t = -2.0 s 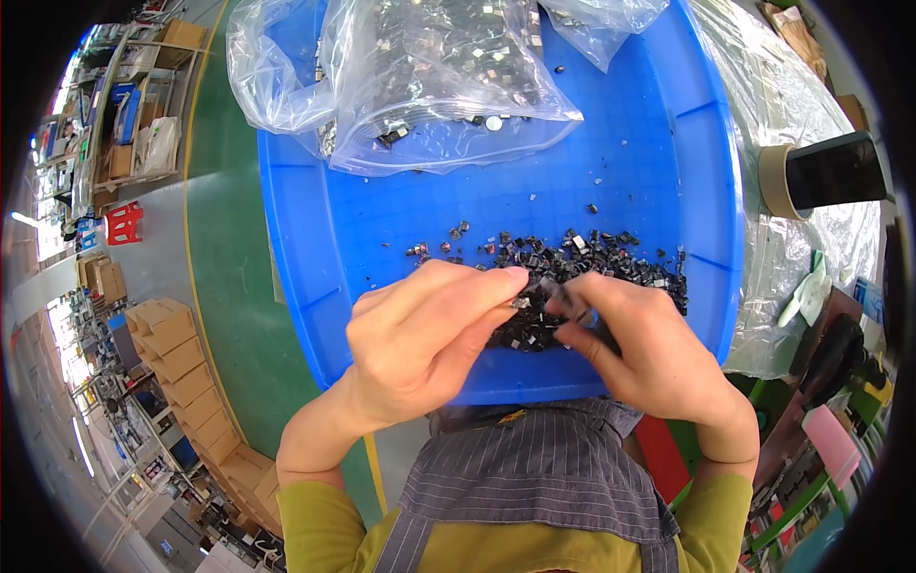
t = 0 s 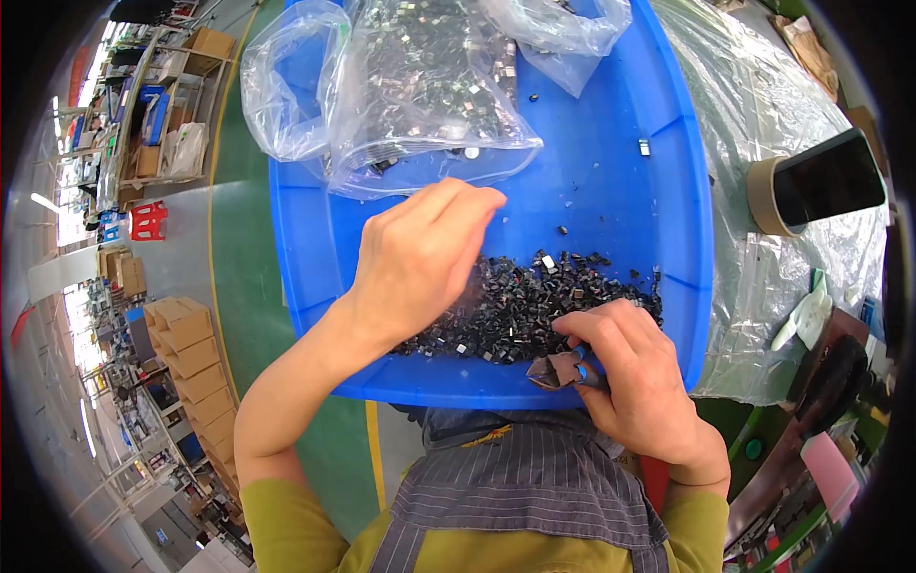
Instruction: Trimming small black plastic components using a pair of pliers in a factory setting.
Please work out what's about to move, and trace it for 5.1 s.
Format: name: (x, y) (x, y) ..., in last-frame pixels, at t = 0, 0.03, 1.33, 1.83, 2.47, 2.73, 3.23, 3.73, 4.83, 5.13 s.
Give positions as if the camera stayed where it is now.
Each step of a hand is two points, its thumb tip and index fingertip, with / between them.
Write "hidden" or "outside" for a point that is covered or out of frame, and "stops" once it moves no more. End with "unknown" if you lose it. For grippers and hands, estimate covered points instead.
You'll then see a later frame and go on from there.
small cutting pliers with blue handles: (560, 371) (560, 371) (587, 390) (586, 385) (614, 376) (626, 365) (614, 345) (525, 277) (533, 300) (534, 302)
clear plastic bag with white label: (567, 32) (567, 32) (567, 32) outside (587, 59) (590, 92) stops
small black and silver component: (644, 146) (644, 146) (515, 45) hidden hidden hidden hidden hidden hidden hidden
small black and silver component: hidden hidden hidden hidden hidden hidden hidden (447, 279) (466, 302) (463, 303)
left hand: (475, 214)/(500, 197) (480, 210)/(505, 194) (529, 104)/(534, 96) (618, 30)/(628, 14) (605, 139)/(596, 130) (494, 195)/(502, 172) (501, 142)/(495, 135) (432, 290)/(426, 267) (461, 315)/(450, 266) (461, 314)/(449, 263)
right hand: (578, 366)/(565, 327) (577, 365)/(565, 328) (585, 381)/(571, 346) (587, 386)/(571, 344) (589, 375)/(581, 343) (600, 368)/(584, 342) (576, 345)/(578, 322) (531, 303)/(531, 268) (517, 328)/(509, 282) (516, 328)/(508, 281)

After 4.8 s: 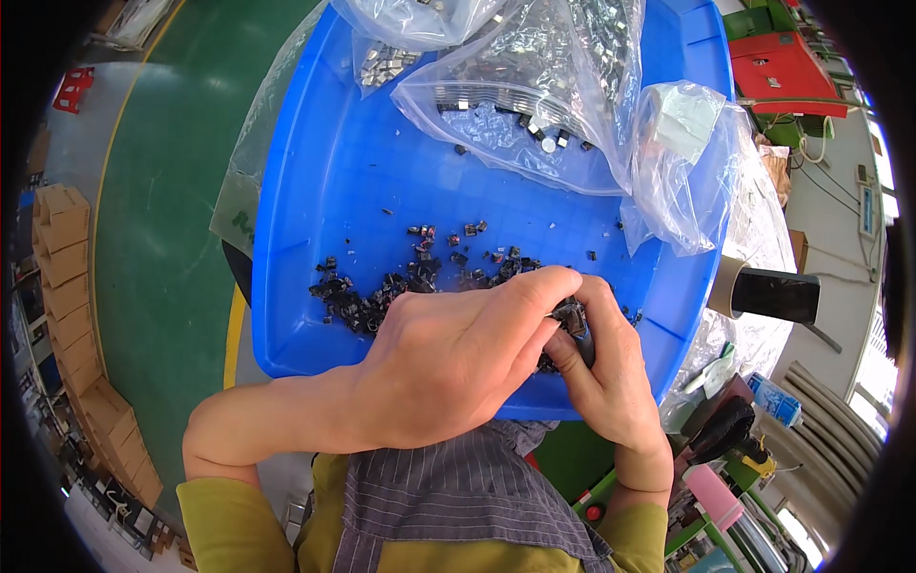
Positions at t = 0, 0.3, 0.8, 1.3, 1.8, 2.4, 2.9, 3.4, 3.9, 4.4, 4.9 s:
small cutting pliers with blue handles: (571, 317) (572, 318) (573, 320) (572, 320) (561, 337) (538, 347) (525, 349) (537, 343) (539, 342) (535, 353) (548, 341)
small black and silver component: (558, 312) (560, 313) (561, 316) (562, 315) (549, 327) (538, 336) (522, 330) (528, 323) (523, 333) (520, 341) (548, 323)
left hand: (530, 321)/(566, 271) (535, 320)/(572, 270) (533, 319)/(571, 272) (533, 318)/(572, 273) (526, 343)/(567, 313) (519, 341)/(525, 308) (498, 332)/(504, 308) (510, 318)/(520, 295) (500, 336)/(513, 319) (505, 340)/(507, 328) (540, 322)/(554, 271)
right hand: (541, 338)/(552, 292) (541, 338)/(552, 291) (541, 338)/(554, 292) (541, 339)/(556, 299) (523, 351)/(552, 340) (519, 373)/(529, 349) (510, 376)/(525, 355) (518, 371)/(541, 355) (519, 370)/(540, 350) (520, 383)/(536, 359) (525, 370)/(539, 348)

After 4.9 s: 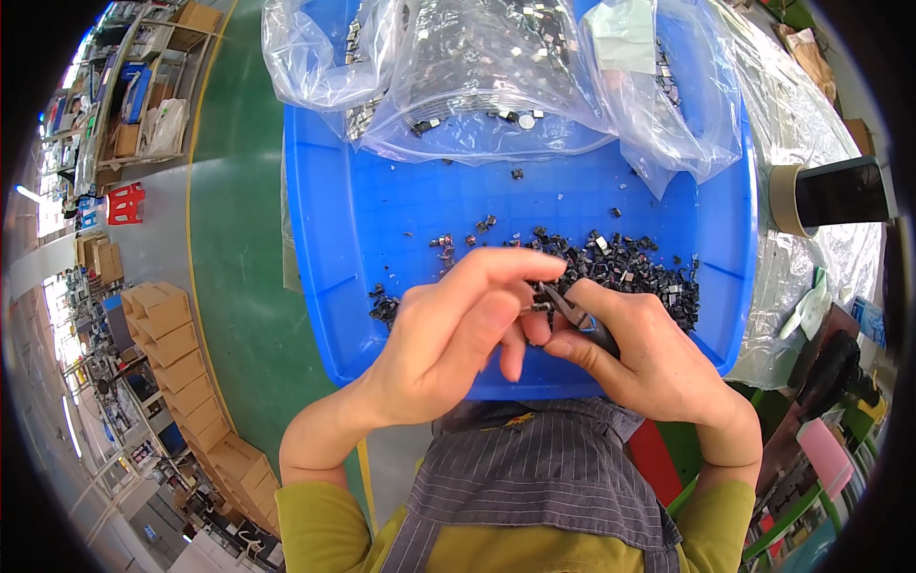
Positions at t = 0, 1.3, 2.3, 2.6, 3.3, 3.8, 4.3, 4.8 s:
small cutting pliers with blue handles: (574, 314) (563, 335) (570, 323) (571, 322) (581, 313) (575, 318) stops
small black and silver component: (538, 297) (531, 321) (527, 314) (532, 313) (518, 291) (523, 295) (525, 292) (530, 292)
left hand: (521, 298)/(538, 244) (529, 330)/(524, 265) (527, 312)/(523, 296) (518, 309)/(517, 289) (505, 309)/(525, 263) (499, 303)/(521, 258) (506, 304)/(517, 271) (508, 307)/(509, 281)
right hand: (551, 347)/(569, 322) (558, 365)/(552, 337) (551, 356)/(573, 334) (549, 358)/(574, 333) (587, 330)/(590, 303) (592, 337)/(583, 303) (590, 336)/(580, 293) (591, 335)/(581, 292)

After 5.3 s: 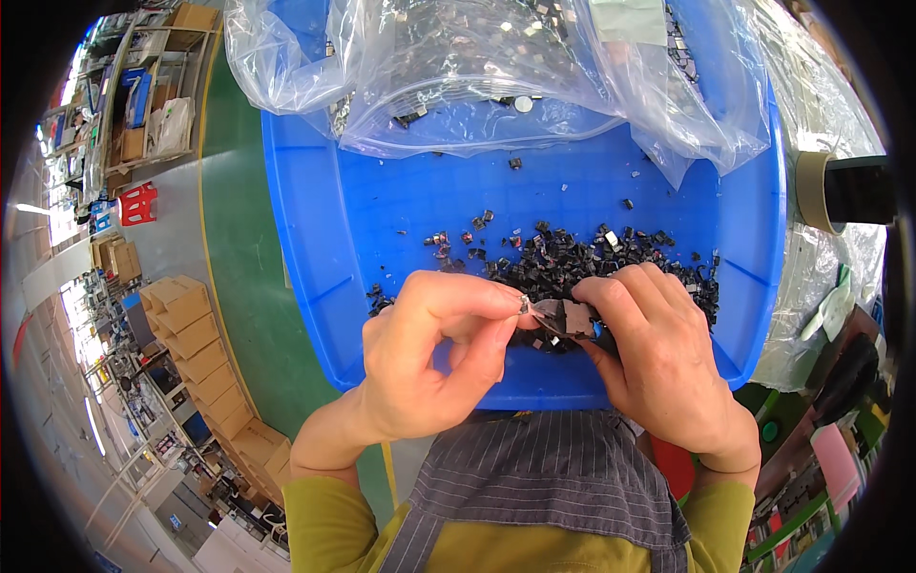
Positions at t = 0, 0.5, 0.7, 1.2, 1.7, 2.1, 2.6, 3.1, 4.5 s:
small cutting pliers with blue handles: (575, 319) (573, 318) (562, 321) (599, 292) (619, 291) (619, 316) (608, 319) (603, 311) (599, 328)
small black and silver component: hidden hidden hidden (552, 274) (576, 299) (579, 320) (574, 318) (568, 308) (562, 332)
left hand: (503, 315)/(494, 293) (325, 65)/(322, 24) (493, 135)/(517, 107) (537, 280)/(554, 257) (553, 304)/(577, 259) (548, 318)/(547, 297) (546, 315)/(550, 302) (545, 309)/(537, 300) (546, 336)/(541, 322)
right hand: (600, 340)/(586, 294) (592, 344)/(589, 298) (584, 346)/(586, 302) (601, 325)/(603, 283) (593, 321)/(589, 269) (589, 342)/(588, 305) (581, 348)/(589, 320) (576, 343)/(594, 313) (585, 362)/(592, 330)

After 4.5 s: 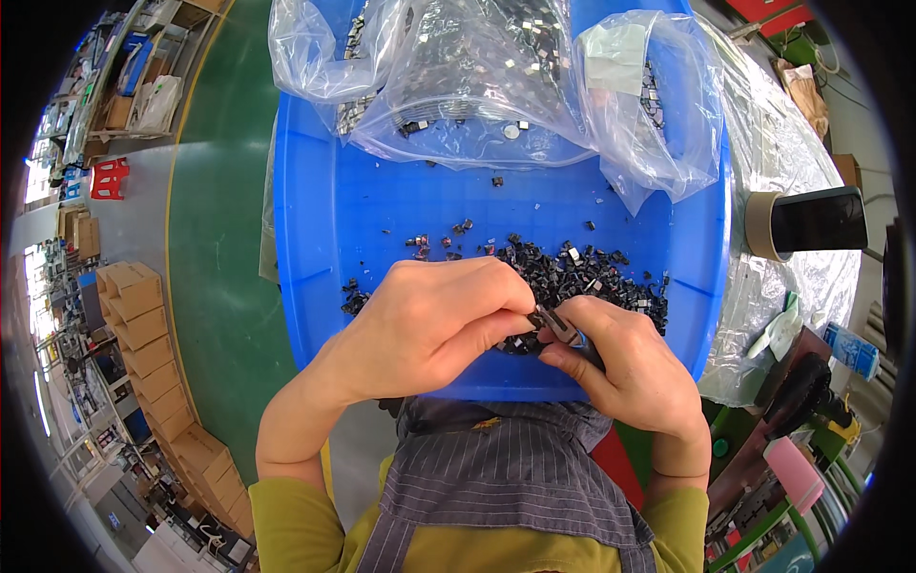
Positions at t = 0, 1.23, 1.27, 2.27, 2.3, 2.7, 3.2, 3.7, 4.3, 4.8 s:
small cutting pliers with blue handles: (561, 328) (570, 328) (572, 324) (558, 300) (558, 300) (556, 304) (550, 313) (550, 303) (548, 318) (551, 302)
small black and silver component: (534, 319) (538, 317) (535, 314) (514, 289) (514, 288) (513, 293) (510, 298) (513, 290) (508, 297) (514, 292)
left hand: (518, 325)/(517, 309) (520, 314)/(554, 296) (517, 307)/(549, 292) (506, 300)/(520, 253) (507, 301)/(520, 254) (509, 306)/(520, 259) (504, 310)/(523, 266) (507, 303)/(520, 260) (502, 307)/(520, 268) (510, 305)/(523, 261)
right hand: (548, 358)/(555, 329) (545, 347)/(546, 316) (550, 336)/(552, 308) (583, 322)/(569, 262) (582, 322)/(568, 263) (583, 326)/(570, 272) (573, 337)/(564, 299) (575, 327)/(567, 279) (555, 343)/(558, 313) (573, 325)/(567, 279)

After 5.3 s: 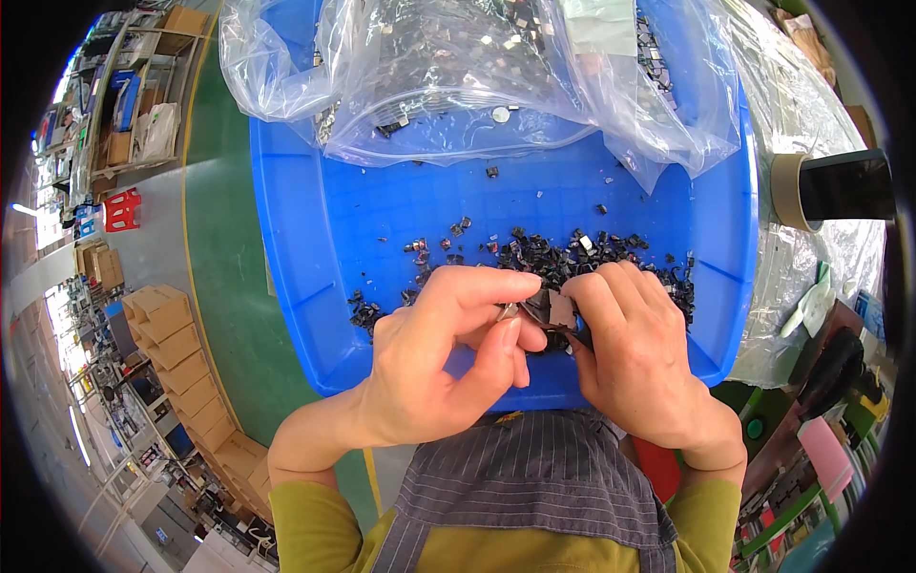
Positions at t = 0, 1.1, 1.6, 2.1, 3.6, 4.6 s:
small black and silver component: (510, 311) (510, 311) (515, 305) (506, 303) (495, 291) (504, 308)
left hand: (499, 322)/(519, 274) (489, 317)/(526, 284) (490, 296)/(513, 286) (480, 285)/(503, 280) (471, 284)/(491, 267) (484, 291)/(503, 287)
right hand: (580, 330)/(576, 305) (576, 344)/(564, 311) (567, 336)/(561, 303) (579, 330)/(561, 277) (594, 330)/(563, 274) (605, 317)/(570, 262)

